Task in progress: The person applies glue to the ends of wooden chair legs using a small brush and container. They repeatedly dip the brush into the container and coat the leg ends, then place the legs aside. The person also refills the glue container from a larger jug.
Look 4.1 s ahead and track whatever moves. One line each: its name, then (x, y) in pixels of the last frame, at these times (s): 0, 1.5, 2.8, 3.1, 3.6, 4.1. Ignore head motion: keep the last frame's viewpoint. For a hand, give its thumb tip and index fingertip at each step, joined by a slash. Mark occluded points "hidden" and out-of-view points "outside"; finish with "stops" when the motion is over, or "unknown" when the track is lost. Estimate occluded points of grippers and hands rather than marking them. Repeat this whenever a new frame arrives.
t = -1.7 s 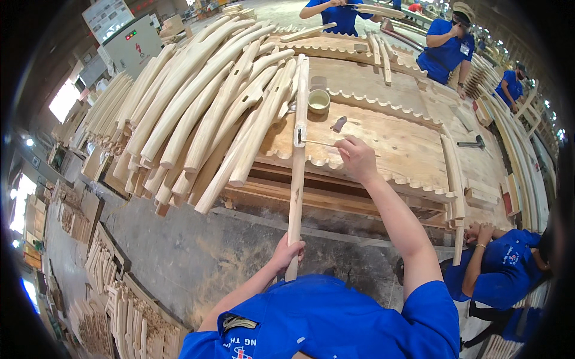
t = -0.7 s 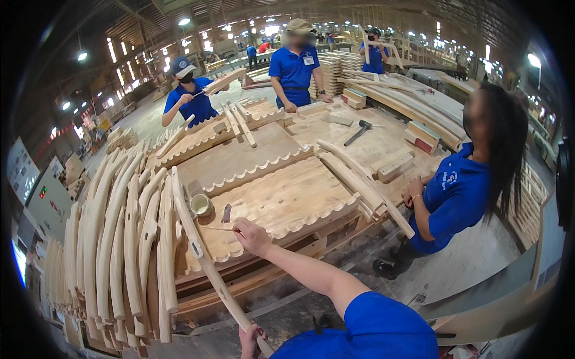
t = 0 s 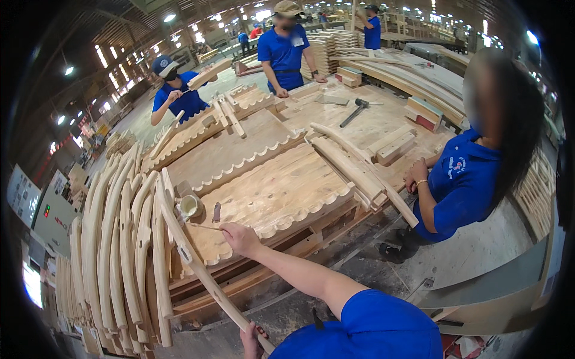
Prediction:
thin wooden glue brush: (217, 229) (189, 201) (202, 202) (209, 206) (206, 203) (210, 198)
left hand: (252, 323)/(251, 324) (264, 318)/(264, 320) stops
right hand: (223, 231)/(222, 227) (197, 200)/(197, 198) (206, 205)/(206, 202) (215, 206)/(214, 205) (212, 202)/(213, 202) (215, 198)/(215, 197)

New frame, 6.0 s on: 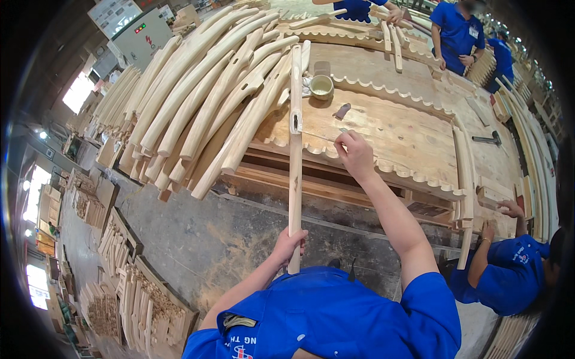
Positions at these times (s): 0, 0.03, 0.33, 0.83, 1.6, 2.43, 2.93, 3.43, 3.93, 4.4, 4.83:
long curved wooden chair leg: (296, 145) (296, 145) (296, 146) (296, 146) (300, 144) (457, 156) (447, 134) stops
thin wooden glue brush: (331, 140) (331, 140) (329, 142) (327, 142) (326, 139) (482, 239) (479, 211) (433, 161) (419, 161) (424, 166) (399, 170)
glue cup with flat handle: (321, 87) (321, 87) (321, 87) (321, 87) (321, 87) (321, 87) (321, 87) (321, 87) (339, 91) (372, 115) (384, 155)
left hand: (306, 231)/(302, 234) (306, 232)/(302, 234) (306, 231)/(302, 233) (307, 232)/(303, 233) (306, 234)/(302, 234) (442, 220)/(436, 221) (436, 196)/(428, 199) (320, 65)/(316, 63) (341, 78)/(337, 80) (369, 85)/(374, 99) (384, 107)/(385, 126)
right hand: (338, 144)/(340, 143) (338, 144)/(340, 143) (337, 145)/(338, 143) (335, 146)/(334, 143) (333, 145)/(328, 145) (475, 251)/(475, 242) (473, 226)/(471, 217) (431, 175)/(426, 168) (418, 179)/(414, 172) (437, 189)/(435, 178) (422, 181)/(414, 173)

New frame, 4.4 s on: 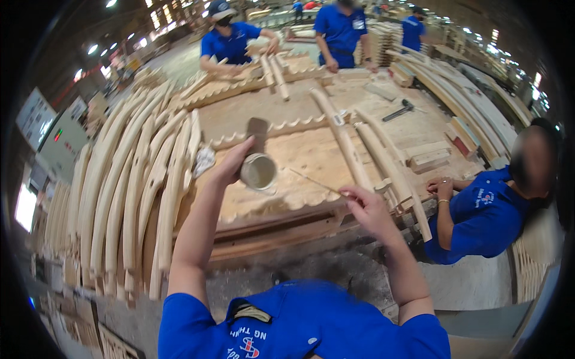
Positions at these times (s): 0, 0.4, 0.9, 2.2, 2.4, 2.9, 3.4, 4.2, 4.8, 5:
thin wooden glue brush: (328, 188) (298, 210) (292, 208) (300, 206) (302, 206) (298, 191) (291, 191) (283, 159) (282, 158) (276, 158)
glue cup with flat handle: (258, 169) (270, 210) (259, 221) (263, 217) (268, 216) (272, 202) (252, 175) (261, 152) (251, 156) (251, 156)
left hand: (252, 136)/(263, 145) (263, 157)/(276, 172) (246, 158)/(259, 176) (243, 144)/(253, 158) (242, 139)/(253, 153) (209, 133)/(232, 126) (212, 128)/(240, 128) (245, 134)/(255, 139) (201, 136)/(205, 140) (133, 163)/(134, 164)
right hand: (351, 202)/(345, 192) (326, 207)/(314, 205) (325, 207)/(314, 205) (330, 208)/(323, 207) (335, 205)/(326, 202) (323, 198)/(313, 192) (308, 194)/(298, 197) (290, 165)/(291, 166) (286, 164)/(286, 165) (280, 162)/(279, 164)

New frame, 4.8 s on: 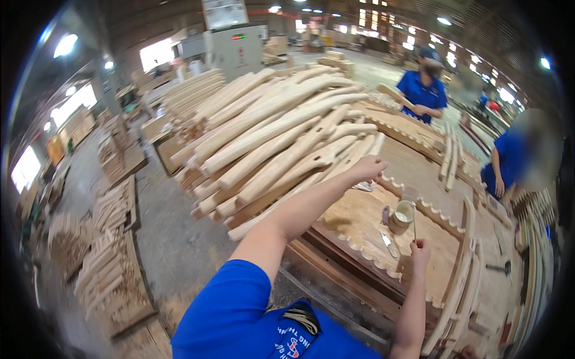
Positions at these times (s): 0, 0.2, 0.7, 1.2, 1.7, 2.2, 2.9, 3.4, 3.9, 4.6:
thin wooden glue brush: (415, 233) (410, 229) (409, 230) (405, 248) (405, 235) (420, 245) (389, 237) (389, 237) (387, 232) (390, 224)
short wooden leg with end slot: hidden hidden hidden (249, 101) (219, 63) (318, 185) (334, 266) stops
left hand: (387, 165)/(384, 170) (332, 135)/(327, 134) (189, 120)/(186, 121) (237, 116)/(234, 111) (214, 93)/(214, 93) (289, 258)/(287, 238) (311, 314)/(310, 304) (310, 309)/(310, 296) (309, 314)/(309, 302) (308, 315)/(307, 303)
right hand: (414, 240)/(412, 241) (411, 235)/(408, 235) (410, 233)/(409, 234) (403, 251)/(400, 252) (404, 242)/(402, 244) (420, 261)/(417, 258) (399, 246)/(397, 244) (398, 248)/(395, 247) (395, 239)/(395, 239) (398, 232)/(399, 232)

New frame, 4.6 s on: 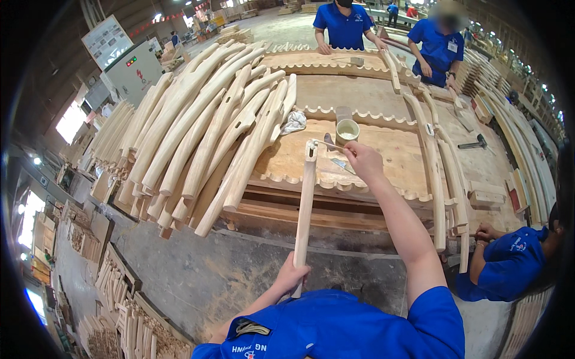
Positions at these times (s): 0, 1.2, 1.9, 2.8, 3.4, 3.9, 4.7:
thin wooden glue brush: (336, 146) (337, 146) (336, 158) (338, 145) (337, 157) (338, 161) (338, 151)
right hand: (348, 150)/(348, 150) (347, 150)/(349, 152) (347, 160)/(350, 162) (350, 150)/(352, 151) (347, 158)/(350, 159) (348, 162)/(350, 162) (348, 154)/(350, 154)

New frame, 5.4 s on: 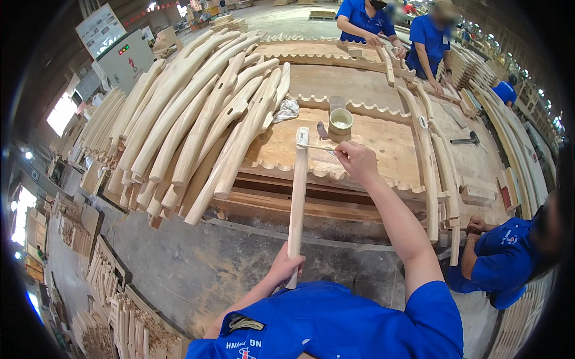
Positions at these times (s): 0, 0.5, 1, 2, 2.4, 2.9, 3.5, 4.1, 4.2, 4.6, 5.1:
thin wooden glue brush: (331, 150) (329, 151) (327, 134) (327, 131) (328, 130) (341, 126) (454, 191) (484, 252) (481, 243) (465, 229) (409, 188)
short wooden leg with end slot: (298, 197) (299, 198) (299, 197) (298, 198) (297, 198) (301, 196) (408, 160) (442, 175) (439, 172) (449, 193) (449, 193)
left hand: (304, 258)/(299, 248) (305, 258)/(300, 249) (305, 258)/(299, 249) (304, 258)/(299, 249) (304, 258)/(298, 249) (305, 257)/(298, 247) (400, 210)/(394, 199) (448, 210)/(438, 185) (447, 216)/(439, 191) (369, 144)/(369, 133) (333, 110)/(333, 113)
right hand: (338, 152)/(341, 152) (341, 154)/(343, 154) (336, 135)/(340, 139) (336, 132)/(339, 132) (337, 131)/(340, 130) (344, 126)/(344, 127) (449, 199)/(443, 199) (479, 255)/(474, 254) (477, 248)/(472, 247) (463, 235)/(456, 229) (412, 209)/(409, 202)

